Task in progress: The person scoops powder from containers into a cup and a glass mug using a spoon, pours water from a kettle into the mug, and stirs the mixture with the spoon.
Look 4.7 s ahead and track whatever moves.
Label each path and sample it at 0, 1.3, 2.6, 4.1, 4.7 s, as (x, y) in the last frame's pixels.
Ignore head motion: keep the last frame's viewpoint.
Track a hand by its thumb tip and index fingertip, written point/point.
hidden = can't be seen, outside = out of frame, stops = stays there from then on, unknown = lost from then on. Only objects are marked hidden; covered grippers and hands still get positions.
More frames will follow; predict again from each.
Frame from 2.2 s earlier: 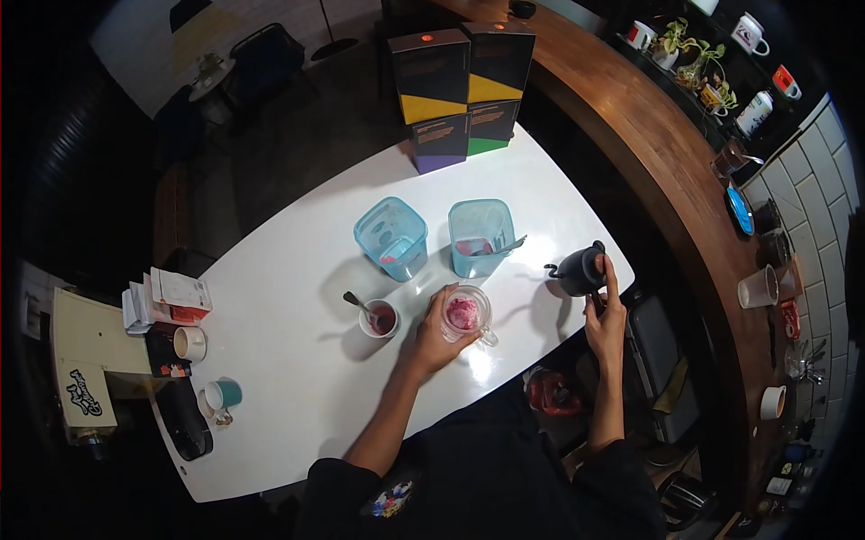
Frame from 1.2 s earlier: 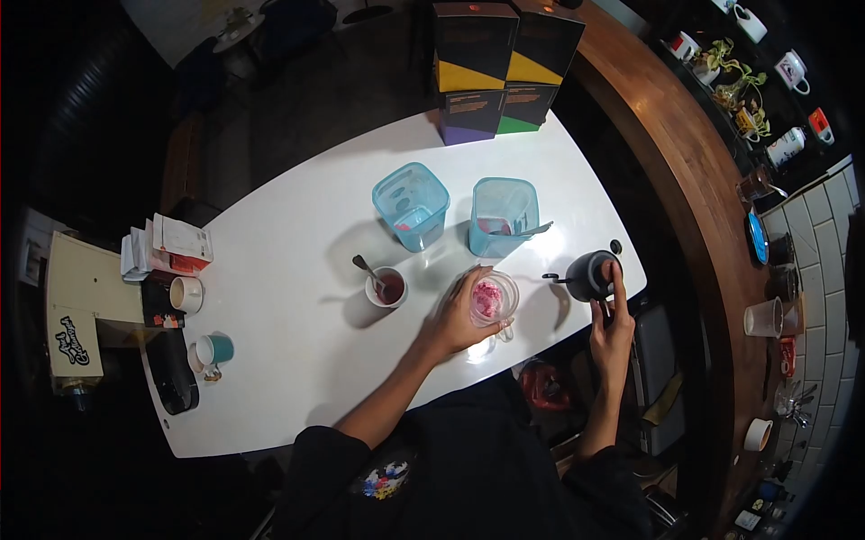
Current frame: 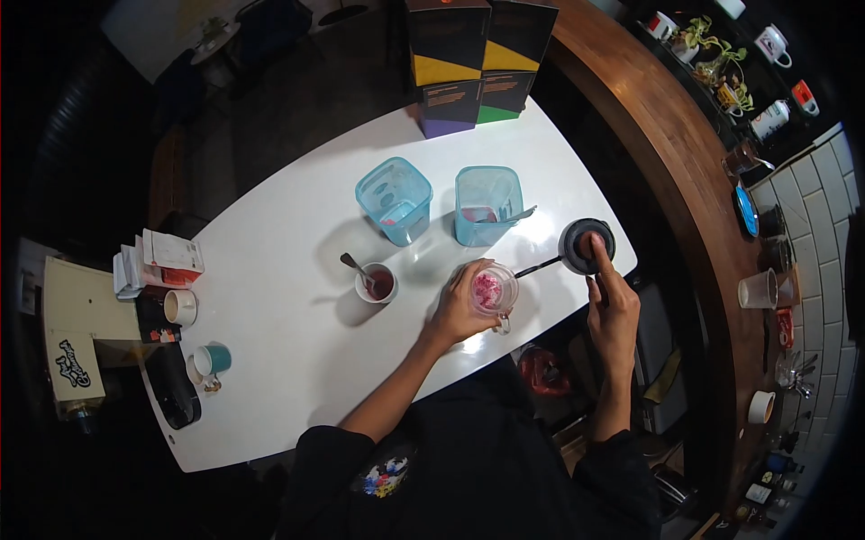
black gooseneck kettle: (587, 247) (595, 250) (602, 254) (607, 256) (597, 259)
right hand: (593, 280)/(600, 231) (601, 281)/(616, 231) (604, 290)/(621, 238) (608, 291)/(627, 239) (600, 293)/(617, 244)

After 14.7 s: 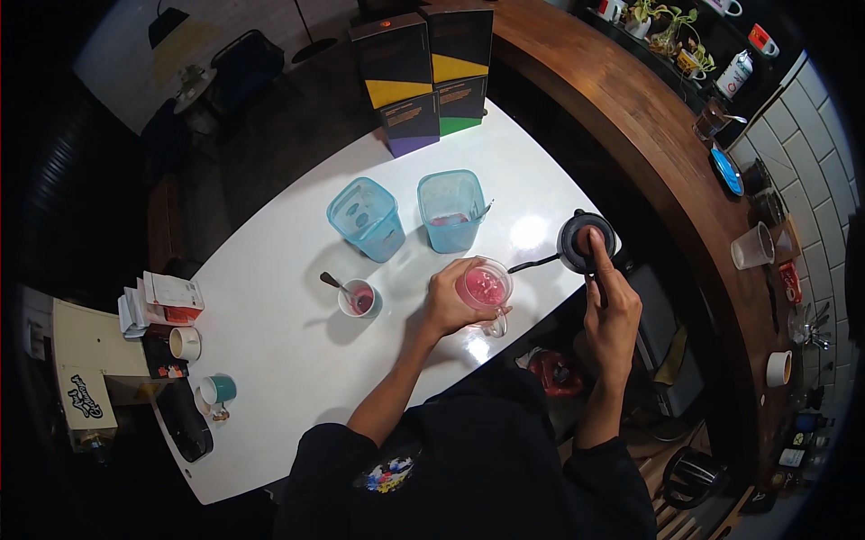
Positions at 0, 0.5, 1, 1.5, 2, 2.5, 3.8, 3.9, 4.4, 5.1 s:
left hand: (503, 309)/(485, 262) (509, 319)/(499, 262) (509, 319)/(496, 267) (508, 319)/(499, 265) (510, 321)/(499, 270) (507, 311)/(494, 259) (511, 322)/(500, 265) stops

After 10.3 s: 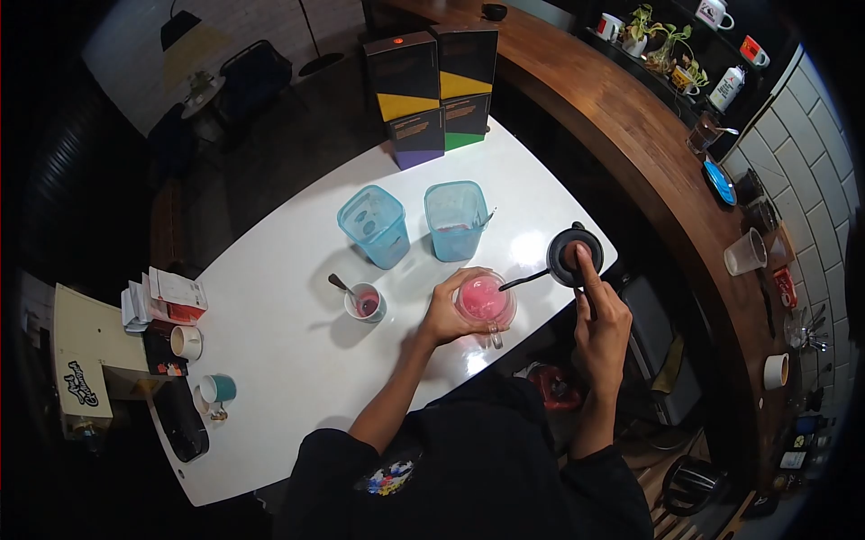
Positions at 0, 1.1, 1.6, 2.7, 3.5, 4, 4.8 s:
black gooseneck kettle: (574, 258) (573, 256) (572, 254) (564, 251) (555, 240) (559, 233) (551, 239)
left hand: (501, 326)/(490, 273) (497, 325)/(487, 275) (496, 326)/(482, 274) (495, 323)/(482, 275) (489, 315)/(472, 271) stops
right hand: (581, 292)/(583, 242) (580, 289)/(579, 241) (578, 287)/(579, 241) (573, 285)/(568, 240) (564, 271)/(557, 227) (570, 268)/(559, 221) (566, 279)/(550, 230)

